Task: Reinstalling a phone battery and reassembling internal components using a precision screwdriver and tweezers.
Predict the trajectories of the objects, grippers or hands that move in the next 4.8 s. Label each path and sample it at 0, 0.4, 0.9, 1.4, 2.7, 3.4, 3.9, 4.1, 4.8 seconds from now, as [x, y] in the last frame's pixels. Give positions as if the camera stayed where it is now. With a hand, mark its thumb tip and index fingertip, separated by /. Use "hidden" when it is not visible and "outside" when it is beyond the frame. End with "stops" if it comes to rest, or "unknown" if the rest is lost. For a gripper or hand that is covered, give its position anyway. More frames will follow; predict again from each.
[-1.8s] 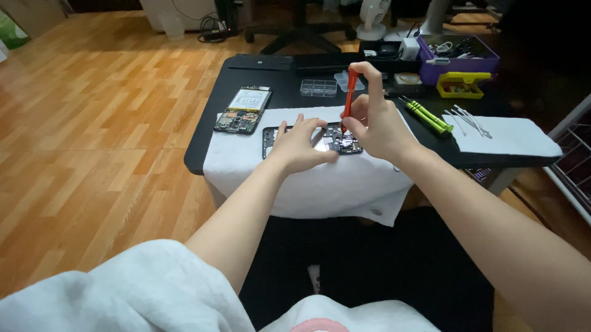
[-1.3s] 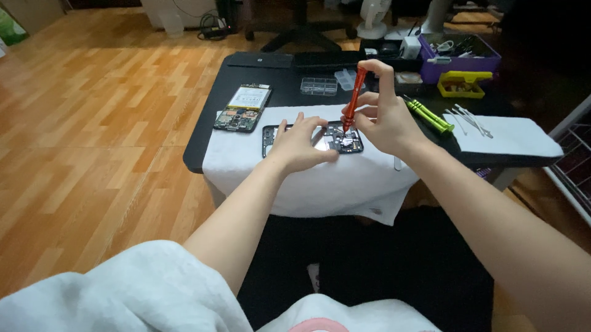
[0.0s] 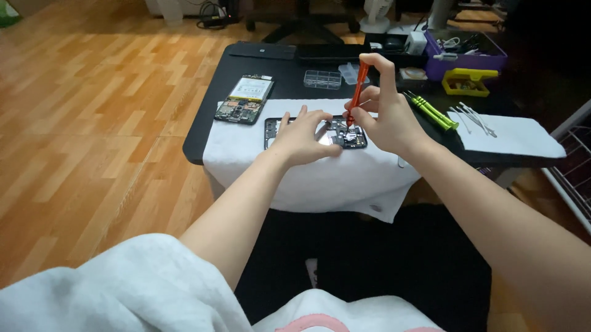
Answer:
red precision screwdriver: [357, 94] [361, 93] [368, 96] [369, 92] [406, 113] [407, 121] stops
left hand: [339, 151]/[333, 119] [346, 153]/[332, 118] [344, 153]/[335, 118] [340, 149]/[344, 125] [313, 125]/[317, 104] [330, 108]/[338, 94] [260, 20]/[262, 9] [383, 208]/[400, 159] [490, 163]/[512, 128]
right hand: [351, 112]/[361, 58] [347, 114]/[348, 105] [340, 109]/[361, 120] [343, 106]/[392, 48] [404, 122]/[404, 91] [237, 196]/[201, 144] outside/[57, 328] [259, 191]/[247, 180] [309, 143]/[303, 105]

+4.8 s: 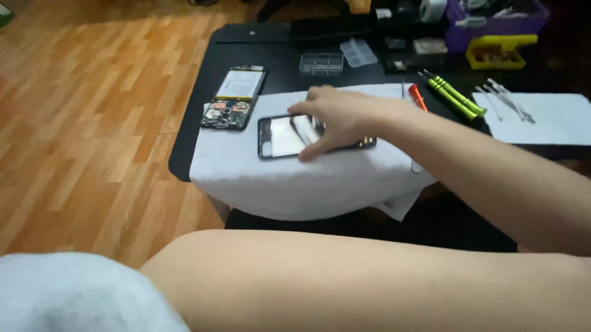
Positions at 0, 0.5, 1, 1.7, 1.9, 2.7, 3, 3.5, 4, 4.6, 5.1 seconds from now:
black phone midframe with silver plate: [309, 135] [309, 135] [309, 135] [307, 133] [309, 141] [311, 145] [311, 145] [311, 145] [321, 137] [329, 125] [358, 93]
phone body with battery and circuit board: [235, 97] [235, 97] [235, 97] [236, 100] [237, 100] [238, 93] [228, 60] [231, 71] [205, 98] [210, 126] [263, 113]
left hand: [527, 223]/[560, 162] [502, 196]/[515, 150] [244, 105]/[227, 89] [247, 105]/[221, 86] [246, 95]/[216, 79] [232, 85]/[220, 71] [219, 58]/[203, 42] [226, 76]/[219, 71] [177, 94]/[180, 100] [183, 125]/[161, 119] [237, 116]/[211, 109]
right hand: [301, 161]/[294, 112] [315, 80]/[322, 64] [324, 83]/[320, 65] [346, 153]/[332, 90] [351, 162]/[331, 101] [304, 136]/[295, 112] [302, 122]/[296, 96] [341, 179]/[329, 120] [371, 174]/[360, 99] [385, 114]/[378, 102] [417, 78]/[415, 60]

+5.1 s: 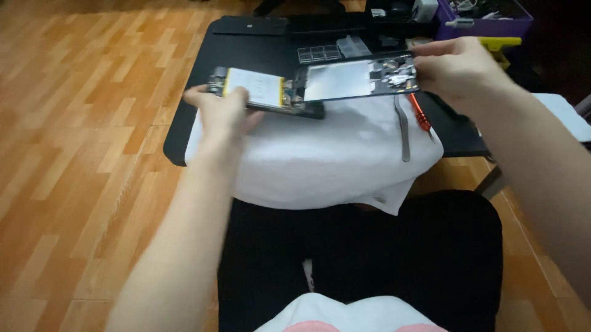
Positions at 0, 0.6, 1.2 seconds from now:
black phone midframe with silver plate: [356, 78] [302, 108] [303, 112]
phone body with battery and circuit board: [265, 92] [299, 115] [299, 115]
left hand: [239, 96]/[213, 88] [227, 106]/[216, 96] [321, 137]/[329, 134]
right hand: [413, 64]/[410, 49] [348, 83]/[351, 83] [439, 66]/[439, 64]

